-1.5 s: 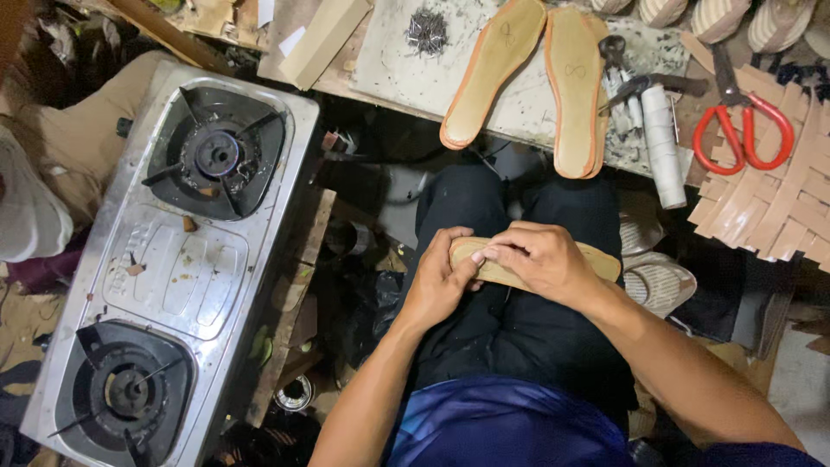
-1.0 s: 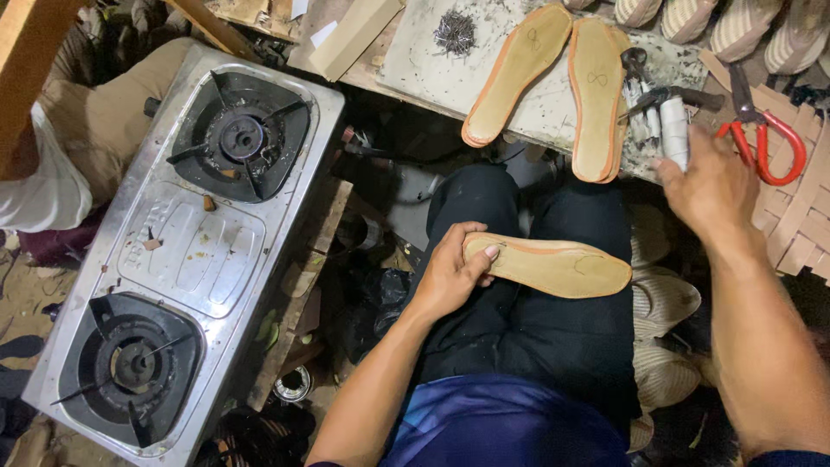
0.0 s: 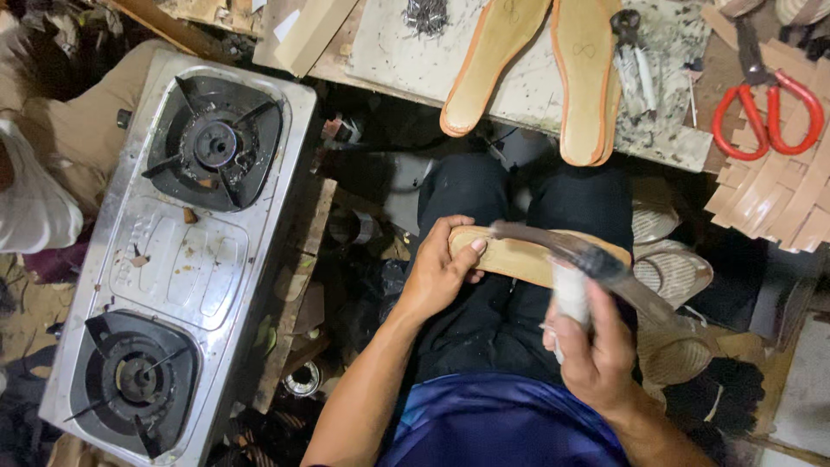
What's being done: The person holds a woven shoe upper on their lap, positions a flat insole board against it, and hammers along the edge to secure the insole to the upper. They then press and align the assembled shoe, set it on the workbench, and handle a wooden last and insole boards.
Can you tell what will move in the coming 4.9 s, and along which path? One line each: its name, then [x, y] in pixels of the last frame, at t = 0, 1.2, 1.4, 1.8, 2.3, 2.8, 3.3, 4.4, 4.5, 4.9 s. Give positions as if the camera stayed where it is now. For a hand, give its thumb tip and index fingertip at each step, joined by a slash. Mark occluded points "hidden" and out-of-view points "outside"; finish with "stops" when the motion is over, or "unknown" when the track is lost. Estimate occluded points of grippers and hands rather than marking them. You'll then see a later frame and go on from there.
hammer with white-wrapped handle: [571, 279] [570, 374] stops
wooden last with insole attached: [534, 256] [553, 291] [560, 302] [527, 336] [530, 324] [516, 281] [517, 259] [528, 288] [527, 295] [537, 312]
small nail: hidden hidden hidden hidden hidden hidden hidden [560, 199] [574, 232] [574, 268]
left hand: [479, 243]/[472, 224] [476, 290]/[473, 265] [476, 317]/[472, 292] [517, 339]/[514, 279] [526, 312]/[521, 262] [521, 229]/[520, 208] [527, 206]/[527, 193] [542, 238]/[540, 210] [544, 250]/[543, 225] [561, 281]/[563, 257]
right hand: [560, 321]/[566, 278] [612, 383]/[644, 341] [626, 322]/[647, 282] [553, 330]/[574, 292] [549, 316]/[566, 279] [540, 141]/[544, 118] [427, 16]/outside [565, 204]/[561, 201] [581, 241]/[574, 235] [584, 273]/[585, 261]

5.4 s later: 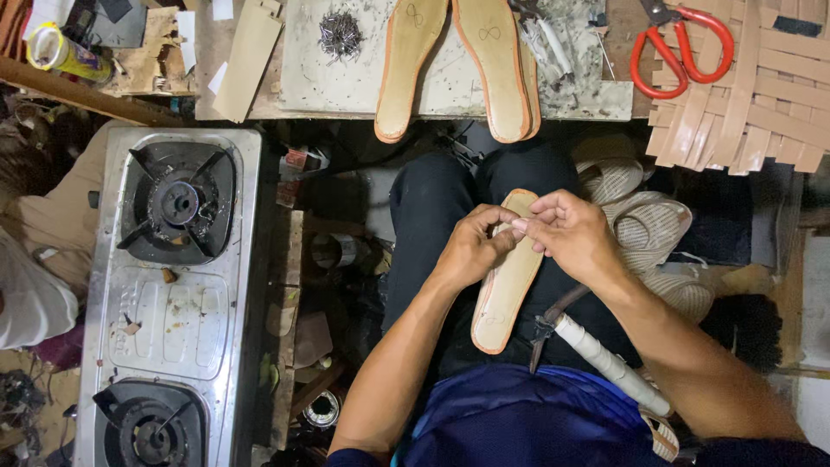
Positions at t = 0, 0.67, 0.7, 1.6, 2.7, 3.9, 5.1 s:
hammer with white-wrapped handle: [581, 341] [596, 302] [602, 296] [578, 274] [547, 322] stops
wooden last with insole attached: [506, 272] [508, 269] [508, 269] [501, 267] [535, 201] outside hidden
wooden shoe last: hidden hidden hidden hidden hidden outside [464, 199]
tan insole with orange edge: [494, 58] [494, 58] [494, 58] [494, 58] [494, 58] [494, 58] [499, 39]
left hand: [520, 234]/[520, 223] [514, 231]/[514, 227] [515, 231]/[514, 227] [514, 240]/[501, 207] [446, 209]/[436, 170] [443, 221]/[448, 213] [440, 234]/[436, 169]
right hand: [523, 223]/[532, 213] [584, 328]/[588, 291] [587, 321]/[588, 292] [555, 292]/[554, 279] [573, 284]/[607, 225] outside [511, 132]/[500, 84]

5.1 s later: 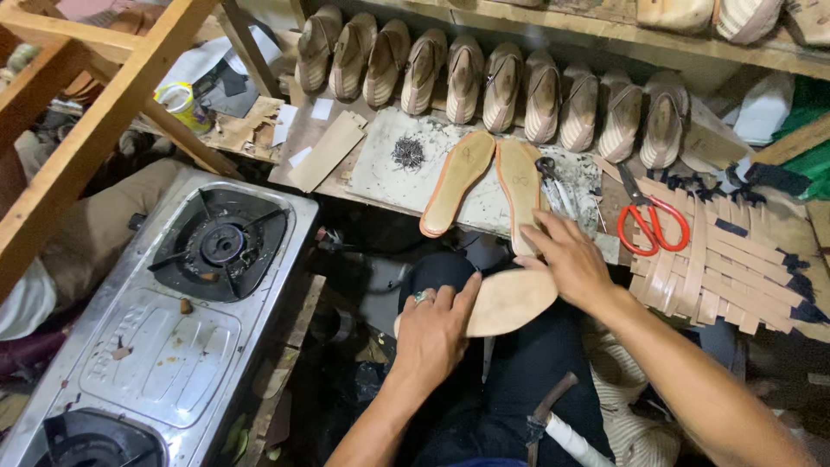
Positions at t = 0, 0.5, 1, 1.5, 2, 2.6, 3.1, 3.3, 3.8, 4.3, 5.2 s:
wooden shoe last: [486, 306] [477, 314] [483, 336] [494, 331] [490, 329] [474, 337] [478, 357] [482, 347] [497, 322] [485, 305] [488, 325]
tan insole with orange edge: [521, 195] [588, 180] [572, 335] [505, 330] [500, 328] [470, 357] [458, 378] [468, 367] [502, 339] [495, 320] [497, 329]
left hand: [460, 332]/[470, 276] [451, 320]/[467, 282] [458, 359]/[468, 308] [447, 346]/[438, 301] [447, 346]/[433, 294] [405, 356]/[404, 337] [392, 374]/[393, 352] [405, 362]/[404, 342] [453, 328]/[447, 314] [448, 312]/[440, 300] [451, 318]/[444, 305]
right hand: [528, 262]/[525, 226] [642, 194]/[659, 175] [525, 356]/[523, 337] [470, 346]/[470, 326] [463, 342]/[467, 325] [545, 369]/[560, 330] [521, 393]/[531, 360] [535, 373]/[540, 345] [485, 244]/[485, 229] [407, 165]/[408, 157] [475, 316]/[479, 313]

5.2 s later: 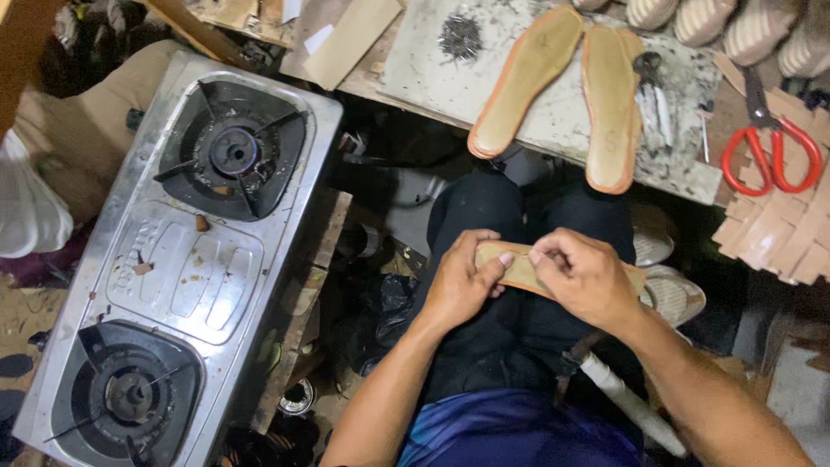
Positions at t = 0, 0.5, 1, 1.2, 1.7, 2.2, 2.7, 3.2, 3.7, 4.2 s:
hammer with white-wrapped handle: [599, 372] [599, 372] [599, 372] [599, 372] [609, 383] [602, 319] [646, 360] [607, 399] [599, 390] [599, 390]
wooden shoe last: [551, 269] [564, 283] [563, 280] [564, 279] [562, 276] [560, 279] [560, 282] [557, 281] [596, 320] [563, 346]
tan insole with orange edge: [558, 271] [568, 284] [565, 282] [567, 281] [564, 285] [563, 283] [563, 286] [556, 291] [601, 333] [562, 353]
left hand: [506, 257]/[497, 239] [513, 268]/[503, 247] [511, 267]/[501, 249] [511, 263]/[502, 245] [509, 263]/[500, 246] [506, 262]/[496, 245] [507, 267]/[498, 248] [500, 272]/[495, 253] [530, 348]/[530, 313] [567, 340]/[568, 285]
right hand: [536, 257]/[541, 253] [539, 265]/[542, 263] [527, 266]/[533, 265] [540, 275]/[542, 262] [598, 413]/[606, 354] [585, 339]/[582, 320] [593, 365]/[596, 344] [602, 425]/[619, 387] [641, 338]/[660, 301] [571, 350]/[592, 298]

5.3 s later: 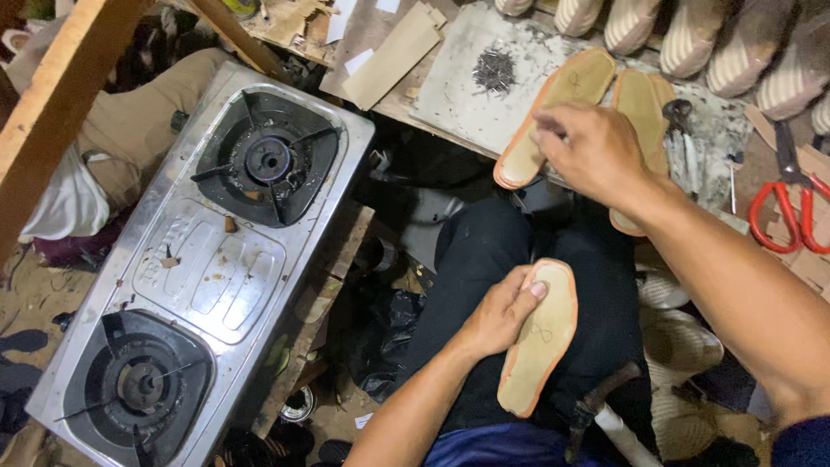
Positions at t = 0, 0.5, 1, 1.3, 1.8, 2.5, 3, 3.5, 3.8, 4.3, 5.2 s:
hammer with white-wrapped handle: [612, 424] [612, 424] [612, 424] [612, 424] [612, 424] [612, 424] [612, 424] [620, 451] [668, 425] [672, 414] [627, 383]
wooden shoe last: [538, 337] [535, 326] [538, 328] [539, 328] [542, 343] [559, 363] [555, 359] stops
tan insole with orange edge: [539, 339] [537, 327] [541, 329] [542, 329] [543, 344] [562, 364] [559, 360] stops
small nail: hidden hidden [522, 53] [526, 52] [568, 166] [601, 323] [579, 319] [567, 316] [570, 319] [564, 316] hidden
left hand: [541, 286]/[546, 275] [539, 277]/[544, 267] [543, 279]/[548, 268] [545, 278]/[548, 267] [548, 294]/[552, 286] [584, 316]/[583, 304] [578, 327]/[583, 312] [568, 323]/[572, 315] [569, 324]/[573, 316] [566, 320]/[565, 313] [574, 336]/[572, 300]
right hand: [536, 132]/[539, 116] [502, 85]/[506, 76] [524, 55]/[518, 46] [520, 53]/[518, 53] [578, 165]/[575, 165] [602, 331]/[596, 324] [583, 320]/[586, 316] outside/[613, 412] [641, 451]/[676, 408] [636, 421]/[625, 410] [609, 394]/[628, 358]

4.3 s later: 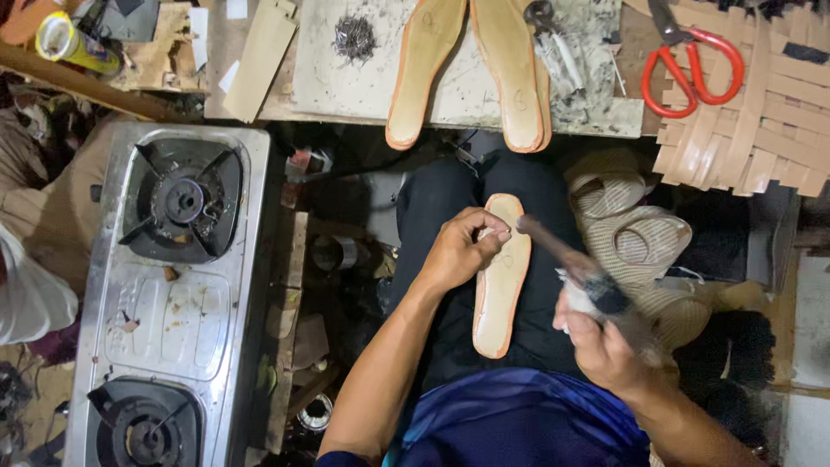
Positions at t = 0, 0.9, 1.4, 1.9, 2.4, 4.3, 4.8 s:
hammer with white-wrapped handle: [586, 285] [560, 274] [572, 342] [558, 324] stops
wooden shoe last: [499, 276] [500, 278] [504, 265] [490, 225] outside hidden hidden
tan insole with orange edge: [502, 276] [502, 278] [507, 265] [503, 216] outside hidden hidden
left hand: [504, 238]/[503, 232] [513, 250]/[503, 216] [505, 241]/[496, 220] [424, 195]/[417, 163] [466, 234]/[467, 223] [441, 217]/[443, 208] [425, 223]/[392, 171]
right hand: [567, 306]/[558, 300] [552, 291]/[560, 250] [572, 359]/[583, 315] [534, 315]/[550, 259] outside unknown

